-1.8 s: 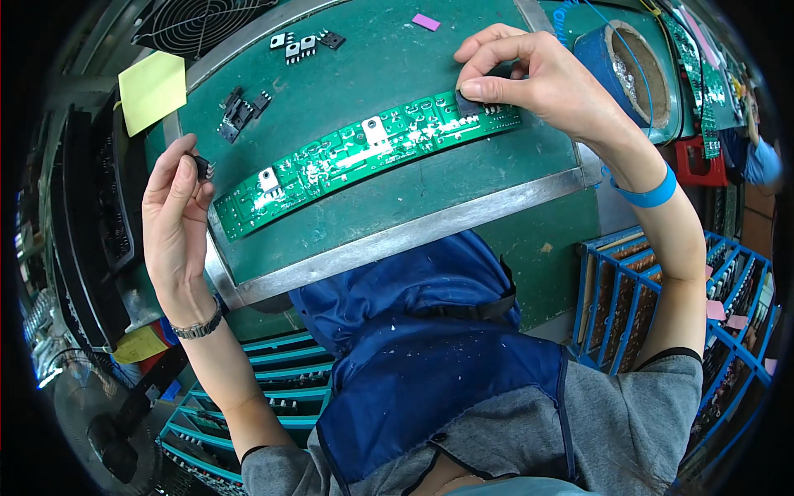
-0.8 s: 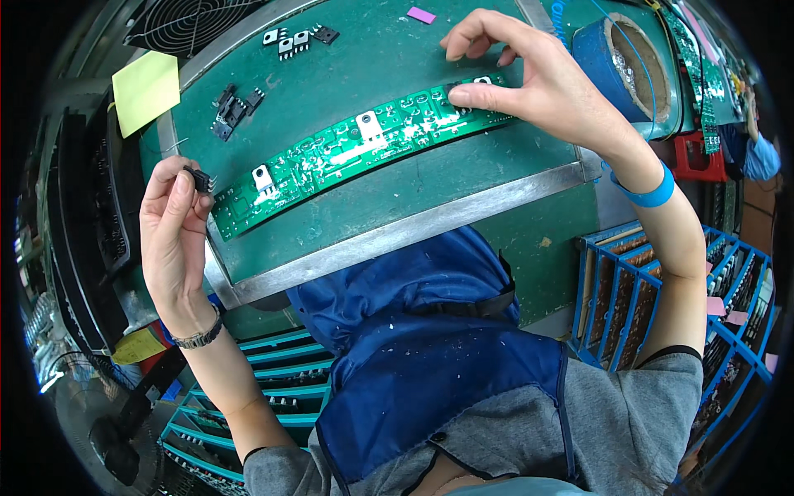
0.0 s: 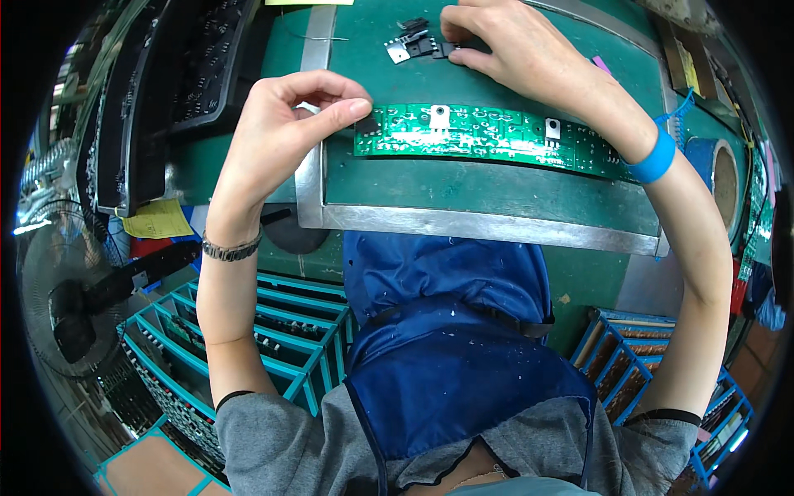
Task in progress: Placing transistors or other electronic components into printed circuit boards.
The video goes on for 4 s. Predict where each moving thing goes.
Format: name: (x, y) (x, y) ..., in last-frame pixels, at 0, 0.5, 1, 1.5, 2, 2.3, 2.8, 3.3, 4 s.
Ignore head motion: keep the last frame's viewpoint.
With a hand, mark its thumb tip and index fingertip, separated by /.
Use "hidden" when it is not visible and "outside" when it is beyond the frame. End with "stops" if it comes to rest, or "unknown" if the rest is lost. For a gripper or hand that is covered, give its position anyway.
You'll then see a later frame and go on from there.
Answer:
black transistor: (366, 124) (412, 124) (404, 121) (407, 119) (407, 110) (405, 111) (408, 115) stops
black transistor: (449, 50) (497, 44) (555, 57) (574, 76) (571, 90) (576, 98) (579, 103) (605, 135) (572, 134)
left hand: (365, 109)/(365, 104) (416, 104)/(410, 102) (405, 106)/(403, 100) (404, 106)/(403, 97) (402, 118)/(408, 95) (401, 125)/(408, 94) (403, 128)/(409, 94) (426, 68)/(435, 40) (430, 3)/outside
right hand: (461, 54)/(459, 34) (511, 50)/(503, 33) (561, 59)/(533, 44) (581, 83)/(556, 59) (582, 96)/(559, 77) (587, 102)/(566, 85) (593, 106)/(574, 91) (612, 131)/(605, 119) (578, 122)/(574, 115)

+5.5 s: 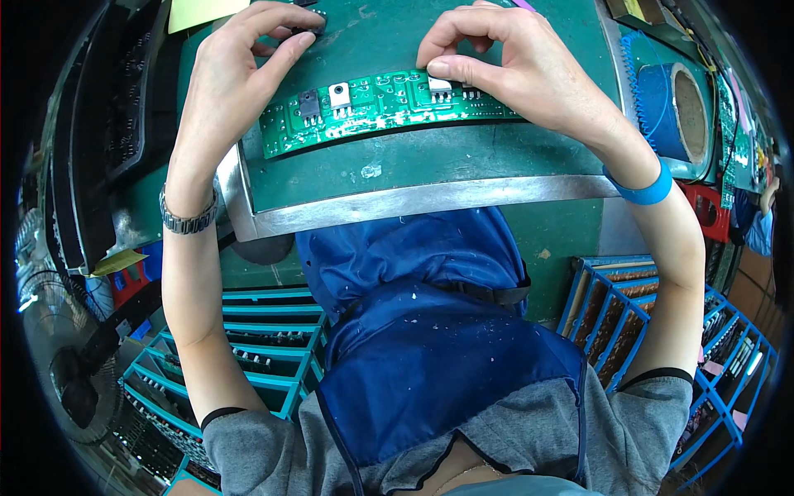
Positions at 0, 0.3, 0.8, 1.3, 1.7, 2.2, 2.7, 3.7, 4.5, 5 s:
long green circuit board: (419, 100) (419, 100) (419, 100) (419, 100) (419, 100) (425, 92) (422, 91) outside (401, 55) (406, 80)
left hand: (305, 39)/(316, 20) (302, 60)/(309, 40) (329, 102)/(330, 71) (327, 114)/(325, 78) (307, 134)/(307, 94) (431, 165)/(444, 100) (432, 194)/(434, 139) outside/(358, 18) (405, 32)/(417, 31) (424, 69)/(440, 49)
right hand: (434, 65)/(428, 51) (441, 74)/(436, 59) (426, 81)/(430, 45) (440, 79)/(452, 44) (463, 121)/(461, 58) (482, 133)/(474, 54) (478, 120)/(467, 61) (476, 25)/(522, 20) (491, 89)/(488, 6) (509, 122)/(512, 44)

